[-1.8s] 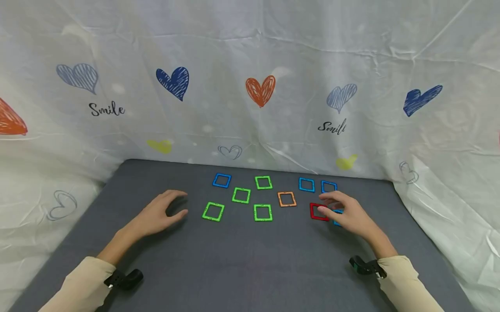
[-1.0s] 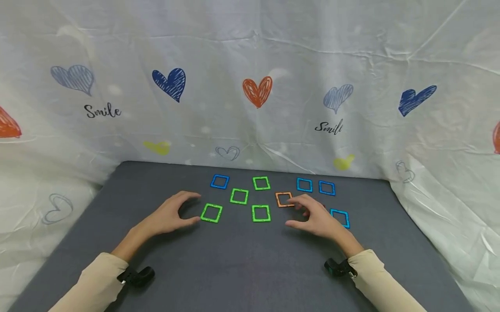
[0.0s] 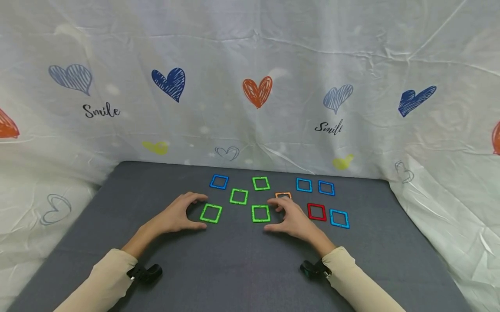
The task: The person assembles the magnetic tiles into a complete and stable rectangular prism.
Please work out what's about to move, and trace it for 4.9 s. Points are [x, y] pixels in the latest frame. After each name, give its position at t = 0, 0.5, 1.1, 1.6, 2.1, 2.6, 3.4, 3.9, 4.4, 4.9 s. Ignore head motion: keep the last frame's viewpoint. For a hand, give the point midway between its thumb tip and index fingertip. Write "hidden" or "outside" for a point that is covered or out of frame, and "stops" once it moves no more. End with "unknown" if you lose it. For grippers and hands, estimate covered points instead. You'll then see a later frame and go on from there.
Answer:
green square magnetic tile: [211, 213] [211, 213] [211, 213] [210, 213] [211, 213] [211, 211] [216, 210] [221, 211] [227, 211] [231, 213]
green square magnetic tile: [261, 213] [261, 213] [261, 213] [261, 215] [261, 215] [262, 214] [259, 213] [256, 213] [252, 213] [250, 214]
left hand: [205, 213] [205, 213] [207, 212] [207, 213] [206, 213] [206, 211] [211, 210] [216, 211] [223, 211] [228, 213]
right hand: [264, 216] [261, 215] [261, 214] [261, 216] [262, 215] [262, 215] [260, 214] [257, 214] [252, 214] [251, 216]

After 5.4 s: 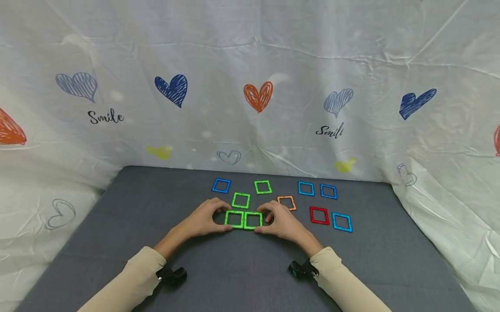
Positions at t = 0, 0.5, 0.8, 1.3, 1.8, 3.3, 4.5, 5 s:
green square magnetic tile: [241, 200] [241, 200] [241, 200] [241, 200] [241, 200] [241, 201] [234, 199] [220, 196]
left hand: [230, 219] [230, 221] [230, 222] [229, 219] [234, 206] [236, 208] [229, 205] [215, 203]

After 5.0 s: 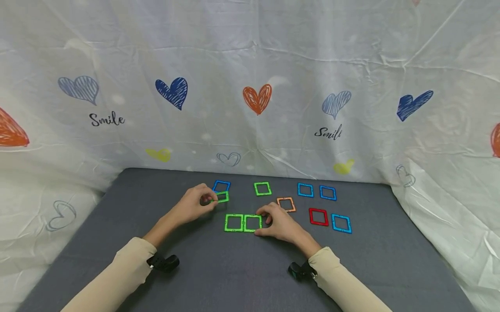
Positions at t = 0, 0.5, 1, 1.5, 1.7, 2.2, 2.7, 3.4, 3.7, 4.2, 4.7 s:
green square magnetic tile: [220, 198] [213, 199] [212, 205] [210, 205] [210, 206] [208, 208] [211, 212] [216, 215] [218, 216] [221, 216] [222, 216]
left hand: [215, 204] [206, 203] [204, 203] [203, 205] [203, 205] [202, 207] [206, 211] [211, 213] [212, 213] [216, 215] [220, 218]

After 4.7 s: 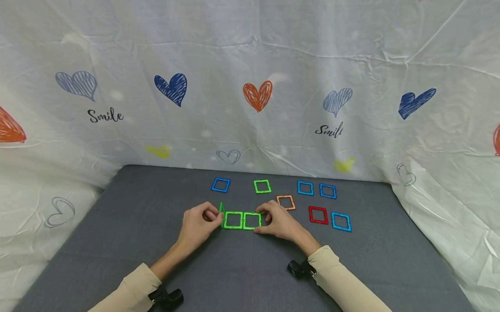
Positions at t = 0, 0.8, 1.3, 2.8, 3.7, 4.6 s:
right hand: [252, 222] [253, 222] [253, 223] [290, 212] [289, 207] [286, 211]

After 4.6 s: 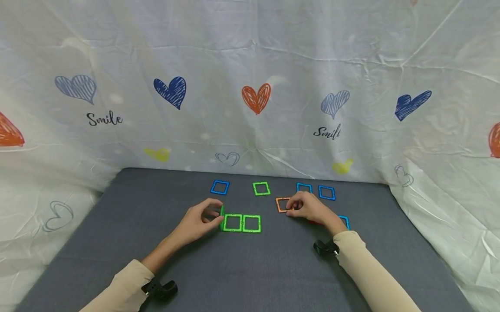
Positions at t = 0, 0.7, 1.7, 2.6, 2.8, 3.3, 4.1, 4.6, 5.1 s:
orange and blue square magnetic tile: [284, 205] [287, 207] [275, 214] [261, 219] [259, 220] [253, 223] [244, 229] [238, 230] [235, 229]
right hand: [285, 212] [287, 214] [278, 219] [265, 222] [263, 222] [256, 223] [245, 228] [241, 228] [238, 226]

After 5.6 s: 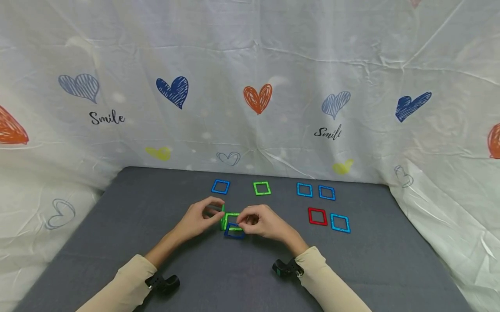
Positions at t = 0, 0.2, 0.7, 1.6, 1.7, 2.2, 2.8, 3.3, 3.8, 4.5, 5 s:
right hand: [237, 226] [236, 226] [234, 225] [233, 225] [232, 225] [232, 225] [237, 224] [265, 219] [287, 217] [305, 220] [316, 220]

